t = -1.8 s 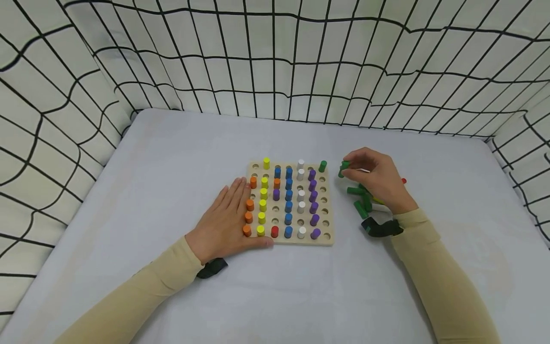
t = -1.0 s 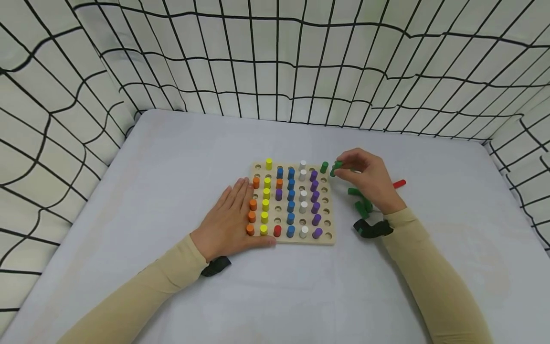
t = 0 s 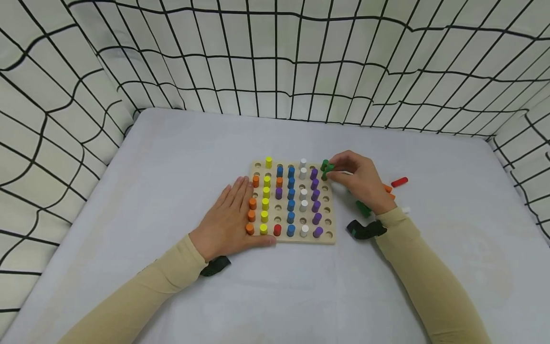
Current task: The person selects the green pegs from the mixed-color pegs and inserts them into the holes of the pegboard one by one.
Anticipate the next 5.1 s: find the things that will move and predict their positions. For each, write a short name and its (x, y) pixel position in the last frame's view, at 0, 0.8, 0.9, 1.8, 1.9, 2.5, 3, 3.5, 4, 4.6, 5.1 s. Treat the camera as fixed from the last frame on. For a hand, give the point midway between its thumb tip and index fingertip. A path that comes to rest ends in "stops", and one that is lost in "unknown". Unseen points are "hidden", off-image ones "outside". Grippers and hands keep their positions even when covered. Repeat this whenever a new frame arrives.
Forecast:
right hand: (317, 170) (316, 172) (316, 173) (328, 164) (330, 162) (345, 153) (344, 155) (345, 155) (344, 160) (344, 163) (345, 166)

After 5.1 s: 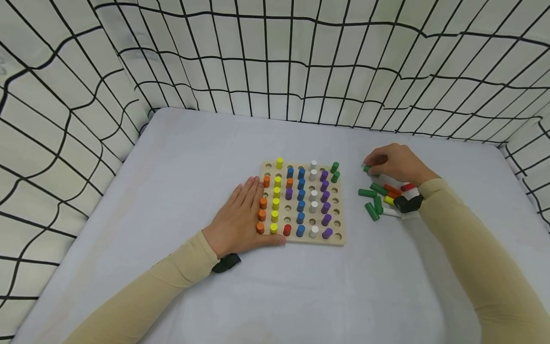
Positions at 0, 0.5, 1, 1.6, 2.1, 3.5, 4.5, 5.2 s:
green peg: (369, 171) (368, 172) (372, 173) (372, 173) (371, 173) (358, 177) (348, 180) (340, 183)
right hand: (354, 169) (352, 169) (356, 169) (357, 171) (357, 170) (346, 172) (336, 176) (329, 180)

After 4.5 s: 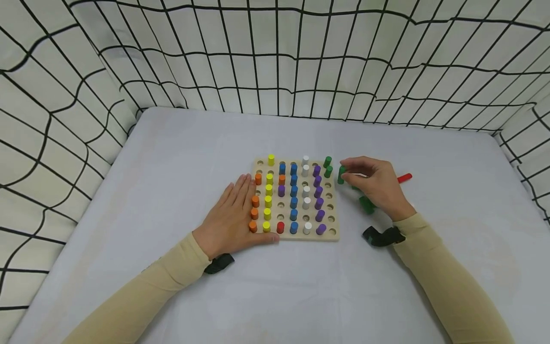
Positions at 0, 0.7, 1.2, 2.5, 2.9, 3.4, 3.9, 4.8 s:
green peg: (341, 175) (333, 178) (332, 179) stops
right hand: (329, 171) (322, 176) (321, 178) (320, 180) (320, 179) (321, 178) (330, 174) (351, 172)

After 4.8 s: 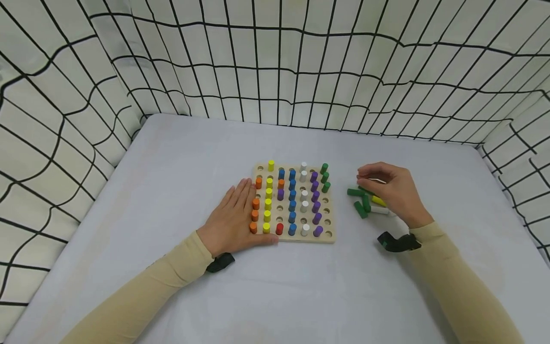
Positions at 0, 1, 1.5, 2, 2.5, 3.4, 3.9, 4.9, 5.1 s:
right hand: (346, 178) (353, 179) (355, 179) (355, 183) (355, 184) (354, 190) (352, 192) (354, 187) (354, 186)

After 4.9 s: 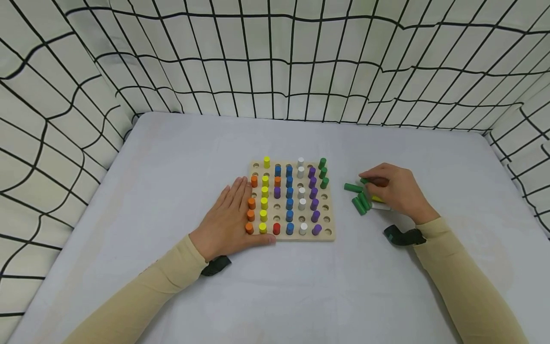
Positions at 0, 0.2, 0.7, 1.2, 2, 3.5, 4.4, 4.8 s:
green peg: (366, 182) (366, 181) (365, 180) (360, 181) (351, 184) (335, 185) (329, 190) (327, 192)
right hand: (354, 182) (354, 181) (352, 180) (348, 181) (340, 184) (325, 183) (319, 190) (318, 192)

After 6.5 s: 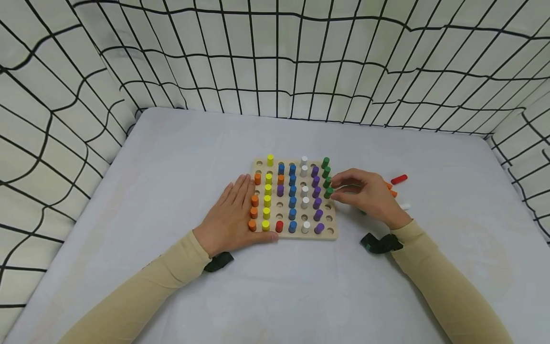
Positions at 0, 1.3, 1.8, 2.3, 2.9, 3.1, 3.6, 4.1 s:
right hand: (321, 190) (339, 178) (344, 176) (343, 181) stops

